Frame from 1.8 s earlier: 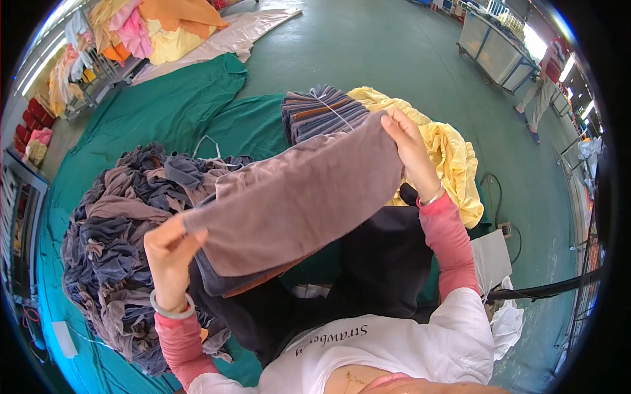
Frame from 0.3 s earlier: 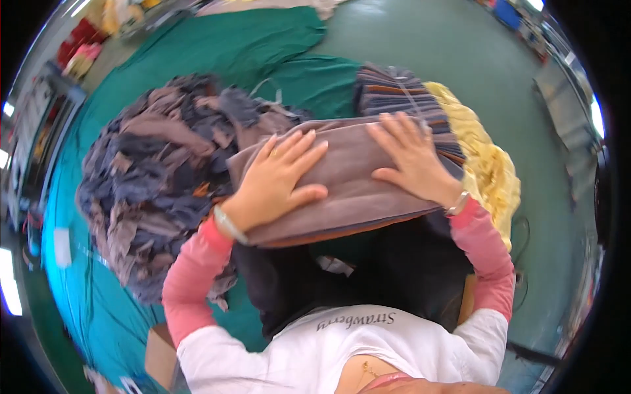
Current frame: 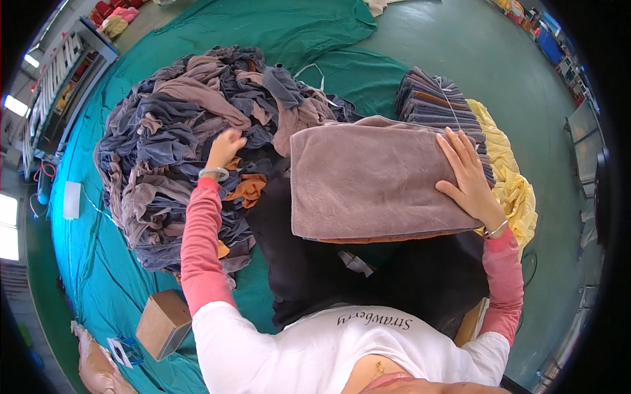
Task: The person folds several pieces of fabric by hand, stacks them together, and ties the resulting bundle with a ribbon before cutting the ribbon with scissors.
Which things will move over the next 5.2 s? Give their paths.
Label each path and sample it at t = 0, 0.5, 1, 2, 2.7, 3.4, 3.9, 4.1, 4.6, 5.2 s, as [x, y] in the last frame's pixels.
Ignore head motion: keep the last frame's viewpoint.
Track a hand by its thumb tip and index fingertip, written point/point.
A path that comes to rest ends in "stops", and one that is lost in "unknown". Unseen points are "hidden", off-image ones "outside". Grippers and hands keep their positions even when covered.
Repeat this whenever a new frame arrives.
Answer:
navy blue towel: [251, 143] [233, 157] [299, 48] [435, 56] [455, 66] [437, 65] [457, 87] [462, 90] [470, 59] [473, 196]
orange towel: [246, 187] [251, 171] [375, 86] [394, 86] [418, 65] [377, 45] [484, 125] [508, 147] [389, 53] [408, 265]
left hand: [245, 142]/[240, 134] [227, 139]/[221, 139] [277, 7]/[320, 4] [423, 36]/[418, 42] outside outside [349, 37]/[360, 37] [352, 49]/[364, 46] outside [295, 185]/[307, 174]
right hand: [437, 185]/[442, 140] [437, 185]/[443, 141] [382, 90]/[385, 41] [431, 33]/[427, 15] [530, 65]/[525, 41] [525, 84]/[524, 61] [539, 83]/[538, 68] [540, 85]/[541, 68] [561, 97]/[562, 80] [548, 222]/[547, 208]

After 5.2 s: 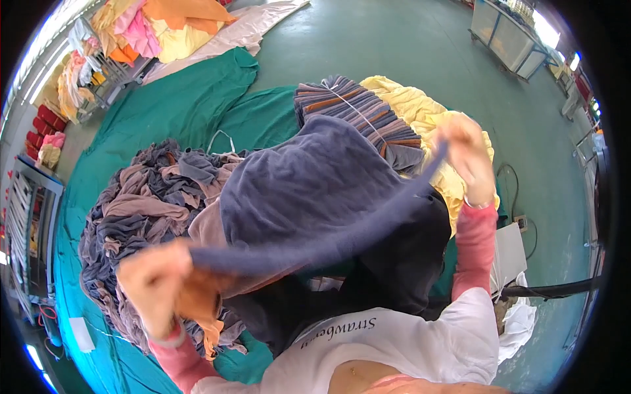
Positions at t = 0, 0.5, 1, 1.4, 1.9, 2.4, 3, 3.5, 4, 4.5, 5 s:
navy blue towel: [311, 197] [305, 172] [291, 219] [296, 211] [290, 201] [281, 205] stops
orange towel: [200, 300] [208, 285] [200, 330] [220, 297] [211, 288] [116, 166] [196, 96] [223, 93] [230, 84] [217, 88] [238, 56]
left hand: [184, 266]/[184, 256] [205, 224]/[209, 210] [215, 309]/[197, 276] [254, 258]/[219, 199] [246, 243]/[215, 189] [77, 94]/[79, 85] [164, 75]/[159, 42] [179, 82]/[194, 68] [216, 137]/[213, 146] [153, 82]/[169, 63] [132, 69]/[152, 55]
right hand: [450, 143]/[442, 131] [382, 134]/[370, 118] [372, 179]/[368, 147] [294, 163]/[262, 135] [314, 126]/[307, 96] [248, 151]/[236, 120] [208, 74]/[230, 59] [242, 20]/[216, 33] [233, 14]/[206, 29] [268, 6]/[254, 7] [317, 3]/[304, 1]

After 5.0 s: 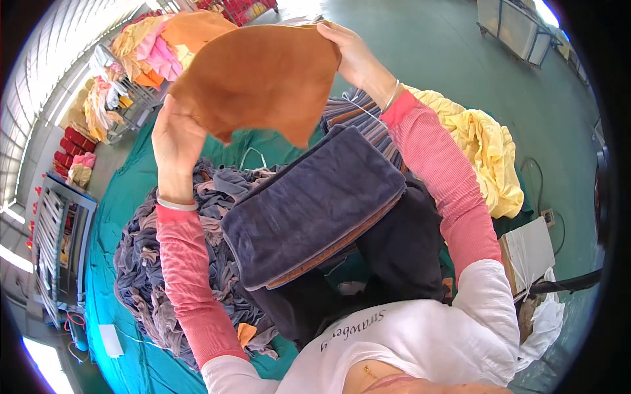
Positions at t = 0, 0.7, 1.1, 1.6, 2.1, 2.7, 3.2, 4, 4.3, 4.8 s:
orange towel: [261, 81] [259, 104] [338, 184] [334, 200] [325, 182] [316, 206] [312, 203] [317, 209] stops
gray-blue towel: hidden hidden hidden hidden hidden hidden hidden [215, 261] [215, 261] [181, 206]
left hand: [170, 95]/[186, 82] [174, 133]/[185, 126] [244, 329]/[247, 312] [254, 268]/[249, 272] [268, 248]/[270, 232] [263, 299]/[259, 275] [238, 207]/[236, 191] [275, 304]/[271, 305] [267, 293]/[262, 292] [168, 215]/[169, 193]
right hand: [322, 26]/[311, 25] [386, 41]/[379, 42] [486, 130]/[472, 139] [433, 132]/[420, 135] [391, 140]/[379, 113] [386, 179]/[375, 155] [339, 188]/[318, 155] [200, 350]/[214, 361] [217, 327]/[224, 345] [223, 187]/[225, 181]

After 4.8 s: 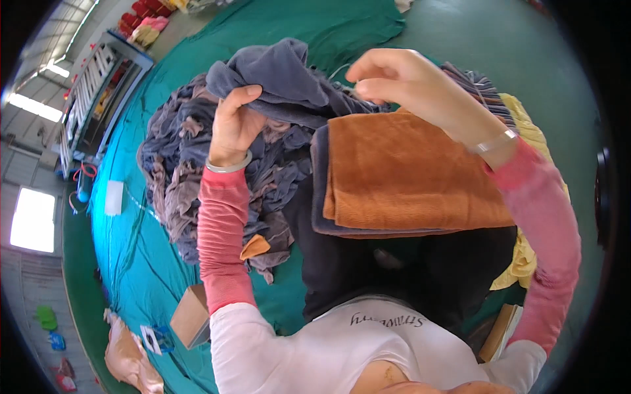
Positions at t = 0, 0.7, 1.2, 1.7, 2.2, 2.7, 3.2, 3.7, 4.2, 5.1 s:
gray-blue towel: [276, 84] [393, 58] [419, 49] [491, 59] [465, 207] [451, 161] [454, 144] [428, 164] stops
left hand: [251, 88]/[264, 63] [320, 15]/[327, 18] outside [281, 9]/outside [347, 258]/[355, 243] [351, 140]/[355, 124] [344, 144]/[365, 135] [333, 246]/[345, 179] [321, 114]/[325, 105] [293, 197]/[288, 200]
right hand: [359, 89]/[357, 84] [471, 32]/[461, 30] [522, 46]/[515, 47] unknown

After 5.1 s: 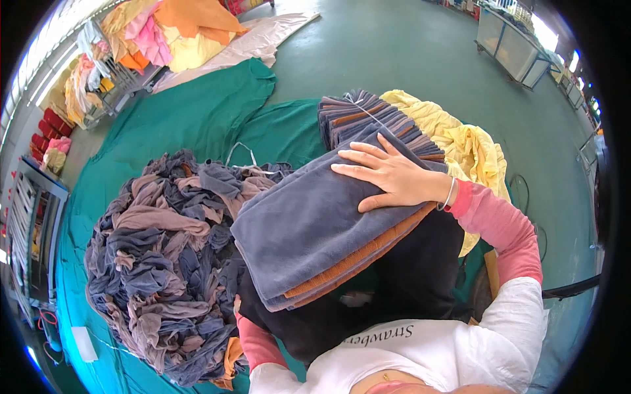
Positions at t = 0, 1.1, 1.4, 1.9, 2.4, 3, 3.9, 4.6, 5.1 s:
gray-blue towel: [225, 286] [222, 124] [241, 103] [277, 100] [286, 86] [321, 100] [325, 76] [420, 247] [357, 190]
left hand: [244, 289]/[240, 293] [169, 137]/[187, 103] [164, 112]/[183, 83] [188, 108]/[203, 83] [305, 134]/[294, 148] [241, 105]/[242, 94] [169, 73]/[173, 53] outside [275, 256]/[256, 218]
right hand: [362, 210]/[340, 169] [299, 157]/[289, 91] [298, 120]/[294, 94] [337, 50]/[315, 43] [305, 25]/[274, 18] [384, 49]/[374, 48] [442, 40]/[439, 22] [539, 223]/[533, 199] [439, 151]/[425, 130]

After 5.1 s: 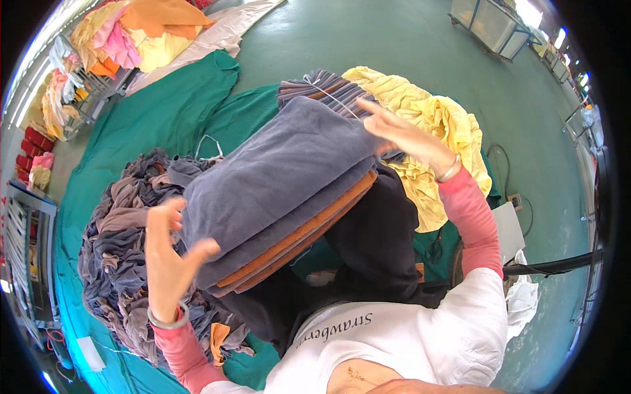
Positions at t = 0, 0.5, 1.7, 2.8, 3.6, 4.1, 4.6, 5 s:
gray-blue towel: [281, 172] [265, 180] [279, 194] [279, 171] stops
white ribbon: hidden hidden hidden hidden hidden [323, 238] [285, 221] hidden
left hand: [207, 241]/[185, 209] [164, 287]/[164, 275] outside [294, 237]/[293, 166] [292, 217]/[290, 148] [296, 210]/[289, 145] [248, 205]/[264, 174] [246, 167]/[248, 167]
right hand: [368, 123]/[360, 103] [366, 136]/[355, 126] [291, 127]/[300, 109] [364, 211]/[365, 204] [313, 252]/[311, 256] [343, 238]/[341, 252] [284, 196]/[289, 195] [325, 180]/[342, 189]

